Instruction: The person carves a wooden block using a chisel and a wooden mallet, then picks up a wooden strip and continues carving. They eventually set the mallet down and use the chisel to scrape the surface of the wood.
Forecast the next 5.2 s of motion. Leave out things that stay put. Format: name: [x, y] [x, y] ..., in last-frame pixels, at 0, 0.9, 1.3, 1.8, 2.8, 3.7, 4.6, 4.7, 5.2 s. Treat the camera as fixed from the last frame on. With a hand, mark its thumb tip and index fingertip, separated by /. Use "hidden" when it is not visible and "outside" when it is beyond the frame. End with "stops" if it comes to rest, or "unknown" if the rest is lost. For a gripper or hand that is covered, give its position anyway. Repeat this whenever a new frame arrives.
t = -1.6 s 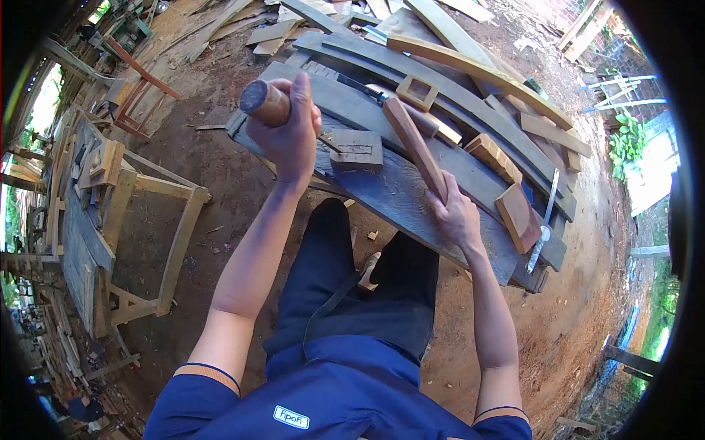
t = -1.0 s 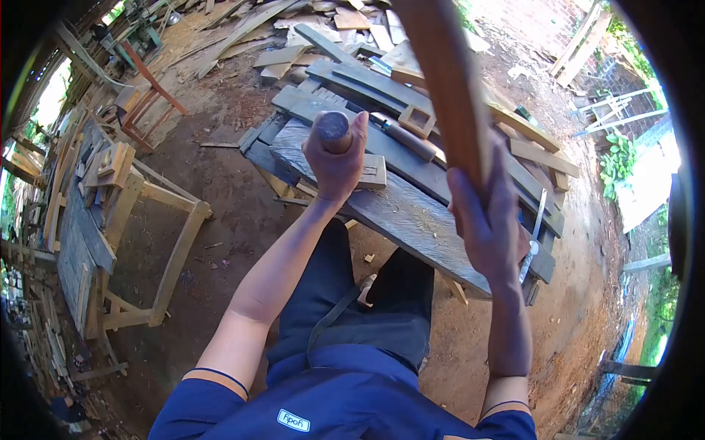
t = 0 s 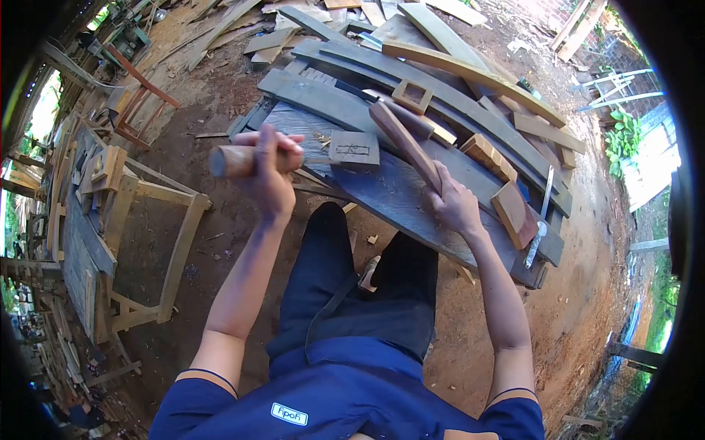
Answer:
wooden-handled chisel: [275, 159] [299, 121] [309, 106] [372, 118] [282, 122] [297, 115] [310, 105] [309, 105] [321, 107]
wooden bar mallet: [409, 150] [411, 145] [410, 144] [498, 60] [397, 143] [397, 145] [399, 144] [398, 145] [332, 76]
left hand: [265, 127]/[265, 138] [311, 88]/[301, 101] [340, 83]/[329, 96] [396, 104]/[382, 106] [268, 80]/[263, 95] [314, 83]/[305, 96] [337, 80]/[328, 92] [337, 82]/[328, 93] [346, 89]/[338, 97]
right hand: [427, 189]/[436, 162] [430, 189]/[438, 161] [431, 188]/[439, 161] [481, 161]/[498, 101] [416, 185]/[423, 161] [416, 185]/[423, 161] [415, 185]/[425, 162] [415, 185]/[424, 162] [404, 157]/[414, 80]

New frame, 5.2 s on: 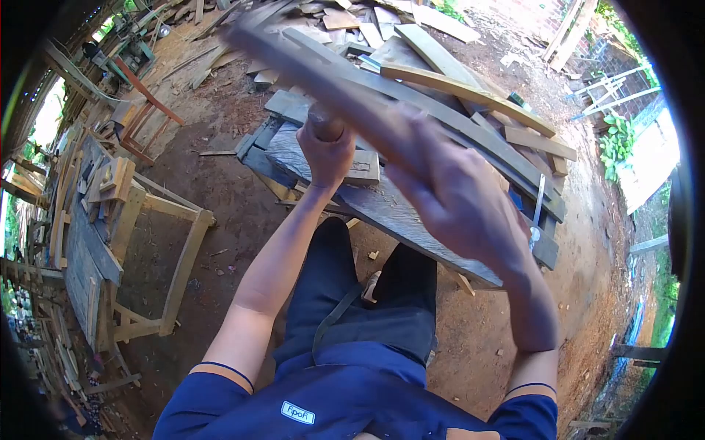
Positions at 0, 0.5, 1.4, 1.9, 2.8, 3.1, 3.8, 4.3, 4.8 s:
wooden-handled chisel: [327, 126] [307, 144] [316, 135] [338, 130] [293, 146] [308, 140] [323, 138] [342, 133] [328, 137]
wooden bar mallet: [342, 101] [403, 107] [409, 159] [412, 95] [415, 151] [415, 162] [414, 162] [409, 100] [400, 105]
left hand: [350, 111]/[343, 117] [329, 119]/[318, 126] [327, 104]/[319, 115] [357, 114]/[350, 121] [284, 111]/[278, 122] [307, 107]/[296, 115] [341, 111]/[333, 121] [369, 120]/[361, 125] [353, 118]/[344, 119]
right hand: [400, 166]/[407, 103] [418, 166]/[421, 135] [422, 195]/[430, 174] [428, 163]/[431, 131] [425, 190]/[433, 168] [426, 200]/[435, 178] [427, 201]/[435, 179] [430, 165]/[438, 106] [419, 173]/[423, 129]

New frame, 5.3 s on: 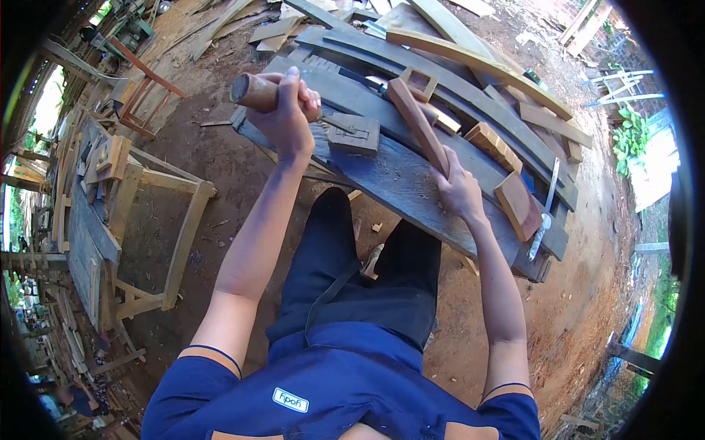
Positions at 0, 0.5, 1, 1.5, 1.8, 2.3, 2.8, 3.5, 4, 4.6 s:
wooden-handled chisel: [289, 106] [314, 102] [332, 88] [341, 89] [314, 101] [285, 115] [314, 78] [387, 74] [386, 76] [420, 97]
wooden bar mallet: [420, 130] [419, 130] [419, 129] [379, 68] [352, 91] [424, 129] [417, 131] [421, 130] [420, 130] [472, 100]
left hand: [292, 71]/[284, 83] [333, 70]/[319, 78] [359, 69]/[347, 77] [369, 77]/[359, 82] [378, 76]/[366, 80] [237, 85]/[243, 101] [275, 18]/[297, 36] [389, 46]/[408, 67] [388, 51]/[402, 74] [442, 100]/[435, 79]
right hand: [433, 170]/[444, 147] [433, 171]/[444, 147] [432, 171]/[443, 148] [429, 143]/[437, 78] [411, 172]/[411, 100] [435, 170]/[447, 146] [432, 174]/[443, 147] [433, 172]/[443, 146] [432, 173]/[444, 147] [469, 154]/[475, 142]

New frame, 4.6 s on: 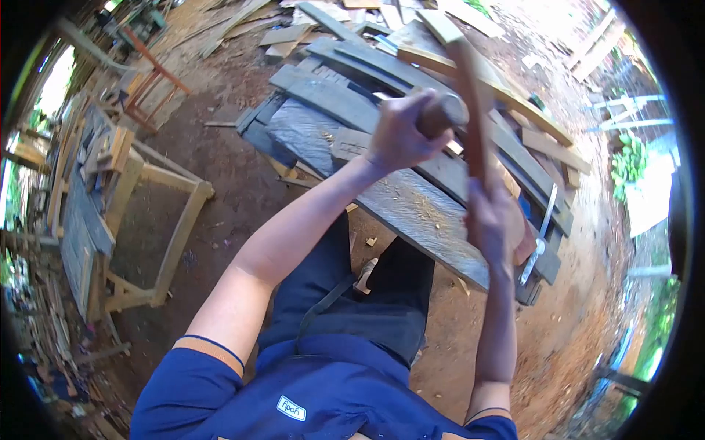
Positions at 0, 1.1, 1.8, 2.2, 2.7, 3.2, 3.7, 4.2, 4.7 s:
wooden-handled chisel: [427, 121] [333, 85] [371, 87] [405, 94] [409, 92] [348, 88] [354, 83] [366, 89] [404, 87]
wooden bar mallet: [478, 126] [450, 136] [450, 142] [449, 146] [567, 147] [441, 135] [438, 149] [438, 151] [489, 113]
left hand: [449, 125]/[444, 104] [352, 53]/[344, 58] [399, 74]/[391, 83] [428, 97]/[416, 87] [430, 101]/[423, 83] [372, 60]/[364, 66] [377, 47]/[368, 56] [395, 64]/[385, 72] [425, 93]/[415, 77]
right hand: [470, 180]/[477, 168] [454, 182]/[467, 161] unknown

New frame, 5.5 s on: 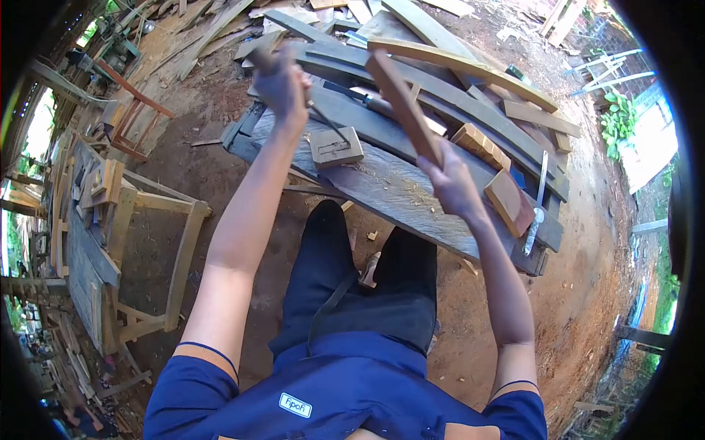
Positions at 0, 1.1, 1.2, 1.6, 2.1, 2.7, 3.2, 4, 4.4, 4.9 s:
wooden-handled chisel: [297, 93] [292, 88] [292, 88] [309, 75] [316, 75] [270, 102] [270, 102] [310, 76] [315, 81] [251, 137]
wooden bar mallet: [408, 110] [405, 135] [405, 135] [407, 133] [349, 27] [383, 121] [391, 138] [441, 32] [342, 47] [412, 145]
left hand: [288, 46]/[288, 59] [271, 43]/[284, 58] [274, 43]/[284, 56] [322, 50]/[298, 49] [334, 56]/[311, 48] [261, 65]/[249, 72] [265, 61]/[257, 69] [329, 59]/[311, 52] [332, 65]/[315, 58] [225, 115]/[226, 125]
right hand: [421, 160]/[426, 141] [420, 175]/[430, 155] [421, 175]/[430, 154] [423, 172]/[432, 150] [390, 69]/[394, 37] [398, 155]/[400, 136] [402, 172]/[408, 154] [430, 9]/[414, 6] [369, 87]/[376, 60] [432, 186]/[443, 160]

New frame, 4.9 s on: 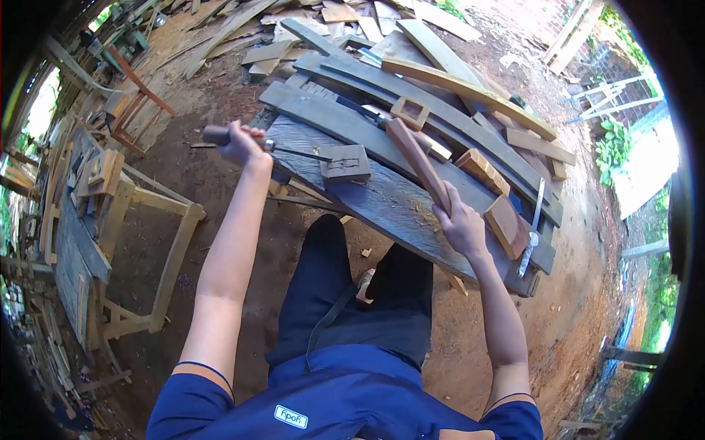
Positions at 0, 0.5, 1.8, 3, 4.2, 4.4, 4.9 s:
wooden-handled chisel: [262, 144] [299, 124] [328, 97] [351, 87] [305, 105] [319, 103] [342, 90]
wooden bar mallet: [420, 166] [427, 178] [424, 177] [506, 86] [403, 157] [404, 154] [416, 141]
left hand: [239, 119]/[238, 129] [275, 80]/[277, 97] [343, 56]/[334, 73] [373, 73]/[356, 65] [300, 64]/[295, 77] [322, 62]/[316, 76] [357, 66]/[342, 59]
right hand: [436, 207]/[448, 183] [444, 221]/[456, 191] [446, 218]/[453, 190] [504, 58]/[476, 54] [421, 196]/[429, 169] [422, 195]/[431, 169] [426, 169]/[428, 155]

